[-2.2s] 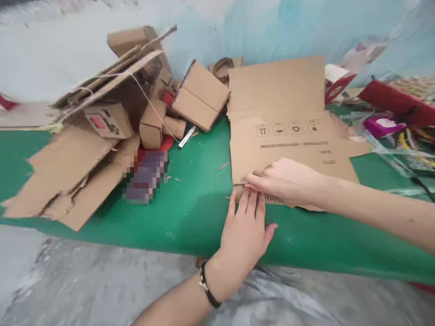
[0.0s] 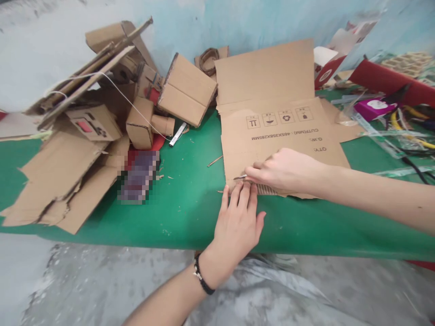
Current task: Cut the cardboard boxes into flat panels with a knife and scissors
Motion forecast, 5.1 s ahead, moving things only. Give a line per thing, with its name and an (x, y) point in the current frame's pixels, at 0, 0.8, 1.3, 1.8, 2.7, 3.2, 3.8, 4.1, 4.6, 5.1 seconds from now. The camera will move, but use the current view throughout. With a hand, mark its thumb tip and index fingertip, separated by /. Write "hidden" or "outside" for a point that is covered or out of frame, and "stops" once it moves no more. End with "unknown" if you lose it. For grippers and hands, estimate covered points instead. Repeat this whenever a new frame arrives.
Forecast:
yellow utility knife: (247, 176) (253, 176) (256, 176) (264, 175) (271, 174) (275, 173) (282, 172) (285, 172) (288, 172) (291, 172)
right hand: (259, 180)/(259, 176) (261, 180)/(266, 176) (264, 180)/(270, 176) (269, 176)/(277, 174) (277, 176)/(284, 175) (281, 175)/(288, 174) (288, 174)/(294, 171) (290, 174)/(297, 172) (293, 174)/(303, 173) (296, 174)/(307, 171)

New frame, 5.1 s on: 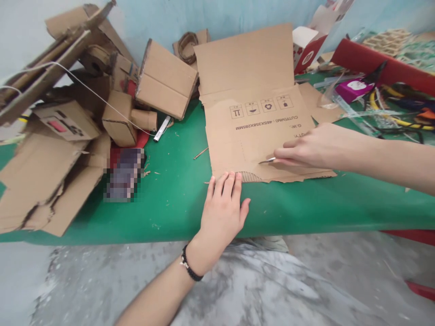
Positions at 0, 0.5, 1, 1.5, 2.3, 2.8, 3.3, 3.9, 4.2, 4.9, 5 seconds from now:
yellow utility knife: (274, 159) (279, 159) (284, 158) (287, 157) (293, 157) (298, 154) (304, 154) (306, 153) (309, 152) stops
right hand: (278, 161)/(289, 157) (284, 160)/(293, 158) (290, 157)/(299, 157) (293, 156)/(302, 156) (299, 156)/(310, 153) (307, 153)/(314, 152) (312, 155)/(324, 151) (310, 153)/(323, 152) (309, 153)/(321, 152) (309, 154)/(320, 151) (309, 154)/(317, 149)

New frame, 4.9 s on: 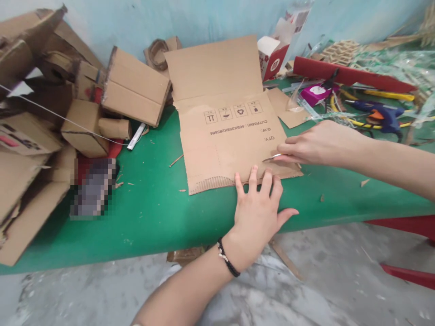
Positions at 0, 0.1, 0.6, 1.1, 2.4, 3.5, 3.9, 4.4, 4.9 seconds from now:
printed flat cardboard sheet: (229, 112) (229, 113) (223, 117) (218, 120) stops
yellow utility knife: (278, 157) (279, 156) (271, 166) (262, 170) (275, 169) (288, 167) (295, 166) (331, 155) (315, 160)
left hand: (296, 208)/(278, 178) (296, 209)/(278, 178) (283, 217)/(265, 185) (274, 222)/(257, 186) (271, 220)/(257, 185) (272, 219)/(258, 186) (272, 219)/(258, 186) (271, 218)/(258, 186) (281, 216)/(267, 183)
right hand: (278, 158)/(290, 155) (278, 158)/(287, 153) (268, 166)/(282, 165) (261, 170)/(271, 168) (274, 171)/(284, 169) (288, 169)/(303, 168) (294, 169)/(310, 166) (326, 163)/(345, 164) unknown

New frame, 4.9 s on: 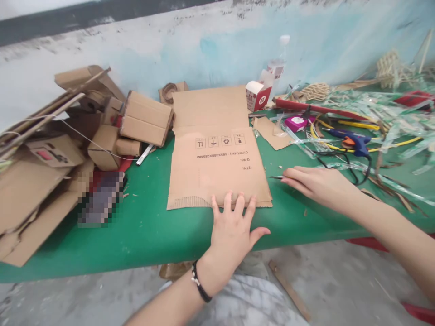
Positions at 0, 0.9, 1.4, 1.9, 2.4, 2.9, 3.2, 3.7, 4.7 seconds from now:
printed flat cardboard sheet: (215, 143) (214, 142) (214, 143) (214, 143) (215, 142) (216, 142) (214, 143) (210, 146) (201, 146)
yellow utility knife: (295, 178) (272, 183) (271, 183) (273, 183) (276, 183) (279, 183) (283, 182) (282, 170) (304, 187)
left hand: (268, 228)/(256, 198) (267, 225)/(256, 198) (267, 223)/(256, 198) (266, 222)/(257, 198) (266, 222)/(257, 198) (265, 222)/(256, 198) (265, 223)/(256, 198) (248, 226)/(249, 199) (190, 207)/(201, 196)

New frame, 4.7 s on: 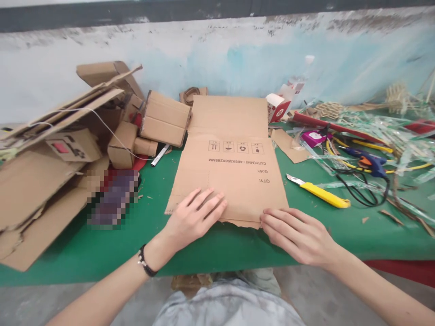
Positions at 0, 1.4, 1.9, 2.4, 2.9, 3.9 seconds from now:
printed flat cardboard sheet: (229, 151) (227, 151) (230, 148) (243, 138) (232, 138) (246, 137)
left hand: (215, 213)/(227, 204) (176, 195)/(191, 181) (184, 161)/(196, 154) (194, 162)/(201, 144) (180, 169)/(186, 152) (197, 179)/(199, 164)
right hand: (270, 230)/(261, 226) (272, 210)/(255, 199) (287, 199)/(276, 196) (329, 201)/(381, 171) (320, 176)/(330, 161) (323, 166)/(344, 159)

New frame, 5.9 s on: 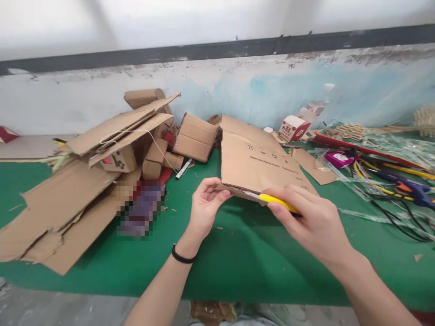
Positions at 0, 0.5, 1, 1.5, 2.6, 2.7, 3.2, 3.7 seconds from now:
yellow utility knife: (275, 201) (258, 196) (255, 195) (246, 192) (265, 195) (268, 196) (279, 197) (274, 193)
left hand: (230, 192)/(220, 184) (229, 192)/(221, 185) (229, 193)/(221, 186) (227, 190)/(218, 186) (231, 192)/(220, 188) (230, 192)/(219, 188) (238, 195)/(224, 184) (243, 194)/(235, 189)
right hand: (271, 203)/(264, 198) (257, 198)/(255, 193) (254, 197)/(252, 190) (247, 197)/(255, 189) (266, 202)/(274, 195) (269, 202)/(278, 199) (277, 200)/(272, 195) (280, 200)/(279, 194)

